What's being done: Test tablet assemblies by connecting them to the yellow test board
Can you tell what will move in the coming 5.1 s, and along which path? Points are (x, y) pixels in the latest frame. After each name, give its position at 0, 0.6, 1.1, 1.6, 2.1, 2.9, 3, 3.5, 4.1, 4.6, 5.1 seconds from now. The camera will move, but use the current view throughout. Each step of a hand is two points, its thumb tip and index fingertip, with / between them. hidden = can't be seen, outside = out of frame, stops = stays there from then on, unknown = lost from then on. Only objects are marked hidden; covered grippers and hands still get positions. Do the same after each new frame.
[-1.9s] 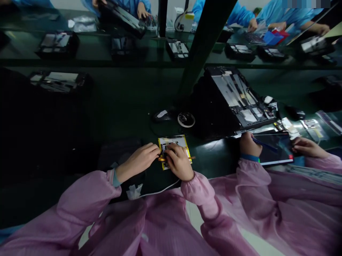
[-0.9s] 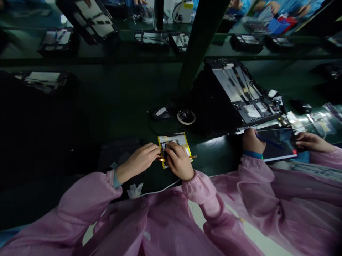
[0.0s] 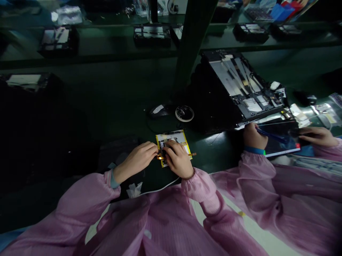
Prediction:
orange flex cable: (176, 156) (176, 156) (175, 157) (174, 158) (164, 161) (161, 160) (161, 160) (161, 158) (161, 158) (160, 158) (165, 158)
left hand: (157, 153)/(158, 156) (157, 153)/(158, 155) (155, 155)/(159, 154) (158, 170)/(163, 167) (152, 177)/(157, 178) (157, 169)/(159, 170) (157, 168)/(159, 170) (157, 166)/(157, 169) (157, 166)/(159, 166) (157, 168)/(159, 171) (156, 172)/(158, 176)
right hand: (167, 155)/(161, 149) (166, 159)/(160, 152) (162, 158)/(159, 154) (187, 165)/(183, 164) (165, 168)/(164, 168) (164, 169)/(161, 170) (165, 168)/(161, 170) (165, 168)/(161, 169) (164, 168)/(160, 169) (162, 168)/(160, 170) (176, 146)/(173, 143)

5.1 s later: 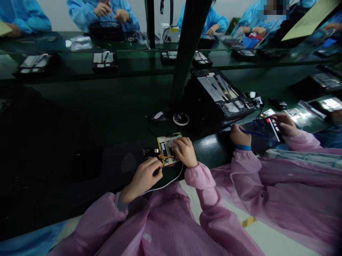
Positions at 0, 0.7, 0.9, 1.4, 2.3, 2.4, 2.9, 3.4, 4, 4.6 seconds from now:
black touchscreen tablet: (123, 161) (118, 163) (119, 163) (114, 166) (116, 162) (116, 162) (114, 162) (112, 162) (111, 163) (108, 163)
orange flex cable: (166, 158) (172, 152) stops
left hand: (159, 169)/(161, 172) (87, 179)/(83, 169) (73, 181)/(71, 172) (65, 183)/(75, 174) (74, 179)/(76, 171) stops
right hand: (175, 145)/(172, 143) (185, 142)/(179, 136) (177, 156)/(172, 148) (124, 160)/(120, 151) (120, 182)/(113, 176) (119, 180)/(113, 175) (127, 179)/(120, 175) (120, 172)/(114, 167) (118, 175)/(112, 167) (131, 176)/(125, 169)

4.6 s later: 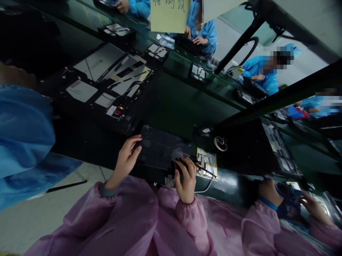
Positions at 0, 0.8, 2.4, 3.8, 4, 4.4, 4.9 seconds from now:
black touchscreen tablet: (164, 149) (161, 151) (170, 153) stops
stack of black tablet assemblies: (105, 84) (105, 84) (105, 84) (173, 89) (191, 104) (181, 111) (179, 110)
left hand: (140, 146)/(141, 141) (140, 148)/(142, 140) (113, 146)/(110, 137) (134, 94)/(133, 85) unknown
right hand: (178, 170)/(176, 162) (159, 132)/(157, 126) (228, 133)/(218, 129) (210, 79)/(202, 85) (220, 110)/(214, 111) (205, 117)/(200, 117) (201, 147)/(199, 139)

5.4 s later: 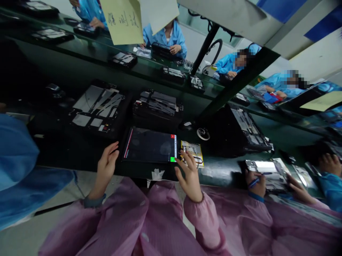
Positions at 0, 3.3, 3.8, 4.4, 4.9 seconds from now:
left hand: (118, 151)/(117, 144) (125, 139)/(121, 135) unknown
right hand: (175, 167)/(172, 159) (186, 154)/(183, 153) (206, 148)/(201, 146) (180, 122)/(178, 122) (222, 131)/(224, 130)

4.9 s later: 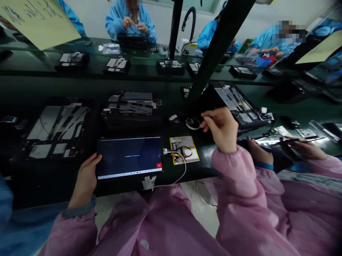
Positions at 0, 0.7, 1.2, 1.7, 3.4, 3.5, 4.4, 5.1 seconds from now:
white USB cable: (182, 176) (175, 183) (175, 183) (180, 180) (169, 184) stops
right hand: (203, 120)/(205, 118) (166, 154)/(161, 152) (172, 149)/(168, 148) (174, 161)/(173, 157) (167, 152)/(163, 149) (167, 151)/(163, 149) (165, 150)/(163, 148) (165, 148)/(164, 147)

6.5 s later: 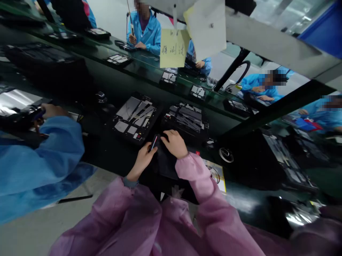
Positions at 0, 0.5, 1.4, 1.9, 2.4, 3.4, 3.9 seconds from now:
black touchscreen tablet: (172, 158) (173, 161) (171, 160) (170, 159) (165, 163) (169, 161) (169, 161)
left hand: (156, 147)/(156, 146) (153, 143)/(156, 146) (151, 143)/(154, 150) (151, 146)/(152, 149) (148, 148)/(146, 148) (201, 175)/(201, 174) (203, 173)/(202, 172)
right hand: (166, 137)/(164, 135) (191, 160)/(189, 160) (179, 162)/(180, 155) (200, 176)/(196, 171) (215, 173)/(212, 168) (210, 175)/(207, 168) (219, 180)/(215, 173)

